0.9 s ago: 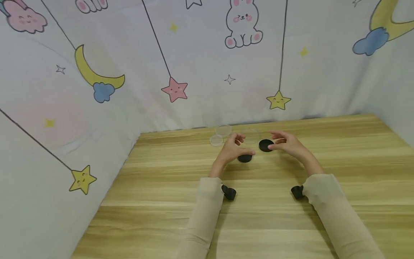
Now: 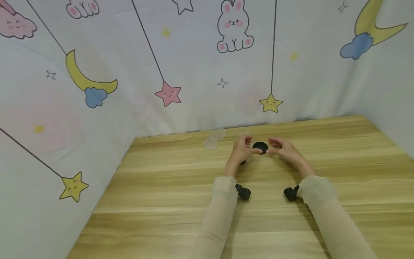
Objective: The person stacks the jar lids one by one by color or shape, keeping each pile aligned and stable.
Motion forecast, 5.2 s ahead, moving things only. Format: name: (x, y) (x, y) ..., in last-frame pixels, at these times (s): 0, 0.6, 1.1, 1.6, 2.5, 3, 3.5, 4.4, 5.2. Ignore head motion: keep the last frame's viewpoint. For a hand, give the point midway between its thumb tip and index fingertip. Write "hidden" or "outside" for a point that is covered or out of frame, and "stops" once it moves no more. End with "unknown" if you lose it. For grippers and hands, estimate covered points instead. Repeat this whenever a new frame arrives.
black jar lid: (260, 147) (260, 147) (260, 147) (260, 146) (254, 134) (264, 147) (276, 158) (281, 170) (281, 170)
left hand: (253, 143) (252, 147) (252, 148) (251, 145) (246, 136) (255, 148) (268, 159) (275, 170) (274, 170)
right hand: (262, 144) (260, 145) (259, 145) (258, 143) (255, 131) (266, 146) (276, 156) (281, 168) (282, 166)

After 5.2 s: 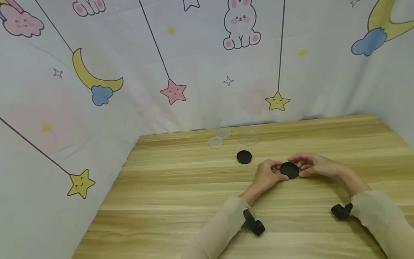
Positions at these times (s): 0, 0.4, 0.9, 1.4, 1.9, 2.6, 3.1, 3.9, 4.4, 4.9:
black jar lid: (244, 157) (244, 157) (244, 157) (244, 157) (245, 156) (245, 157) (246, 155) (246, 137) (247, 130) (273, 136)
left hand: (281, 170) (278, 164) (238, 138) (233, 147) (238, 153) (238, 157) (239, 155) (238, 137) (239, 130) (264, 137)
right hand: (288, 165) (290, 151) (254, 136) (245, 147) (245, 153) (244, 155) (245, 153) (246, 137) (249, 130) (272, 136)

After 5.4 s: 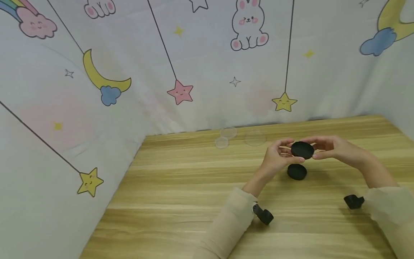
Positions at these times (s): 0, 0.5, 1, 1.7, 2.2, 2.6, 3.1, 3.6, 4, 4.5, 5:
black jar lid: (302, 150) (302, 160) (300, 166) (298, 169) stops
left hand: (293, 149) (297, 160) (294, 164) (292, 168) (291, 168) (291, 168) (291, 166) (267, 141) (237, 130) (235, 136) (236, 140)
right hand: (301, 149) (301, 158) (298, 163) (297, 166) (297, 166) (297, 165) (298, 160) (305, 133) (275, 118) (258, 132) (257, 135)

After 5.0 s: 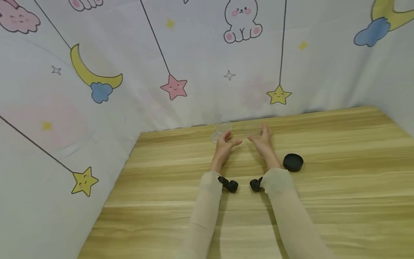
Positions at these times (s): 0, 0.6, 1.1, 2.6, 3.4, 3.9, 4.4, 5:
large clear lid: (250, 132) (250, 132) (250, 132) (250, 129) (248, 98) (246, 86) (245, 92) (240, 124)
left hand: (232, 135) (234, 131) (238, 131) (238, 130) (234, 101) (230, 95) (226, 98) (223, 127)
right hand: (252, 129) (252, 128) (252, 129) (252, 125) (251, 96) (249, 83) (250, 88) (245, 120)

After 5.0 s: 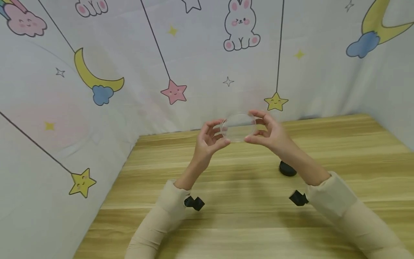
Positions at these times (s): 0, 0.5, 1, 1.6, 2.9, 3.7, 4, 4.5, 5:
large clear lid: (238, 127) (238, 153) (238, 164) (241, 170) stops
left hand: (222, 130) (224, 154) (225, 163) (230, 168) (230, 169) (215, 139) (208, 127) (199, 122) (205, 132)
right hand: (243, 124) (241, 150) (240, 161) (243, 166) (246, 167) (240, 140) (236, 126) (231, 121) (227, 130)

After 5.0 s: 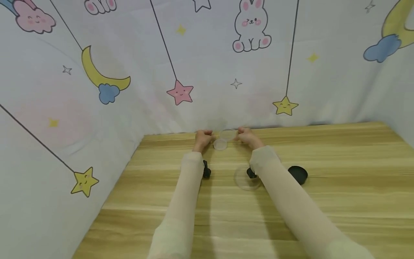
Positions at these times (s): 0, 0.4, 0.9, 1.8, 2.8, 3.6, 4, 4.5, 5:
medium translucent lid: (227, 135) (227, 135) (228, 135) (226, 118) (245, 123) (247, 148) (248, 160) (249, 173) (250, 175)
left hand: (210, 134) (215, 135) (216, 133) (214, 112) (229, 122) (233, 149) (233, 162) (234, 173) (234, 177)
right hand: (233, 133) (232, 134) (231, 132) (230, 114) (248, 123) (250, 146) (251, 158) (251, 168) (251, 173)

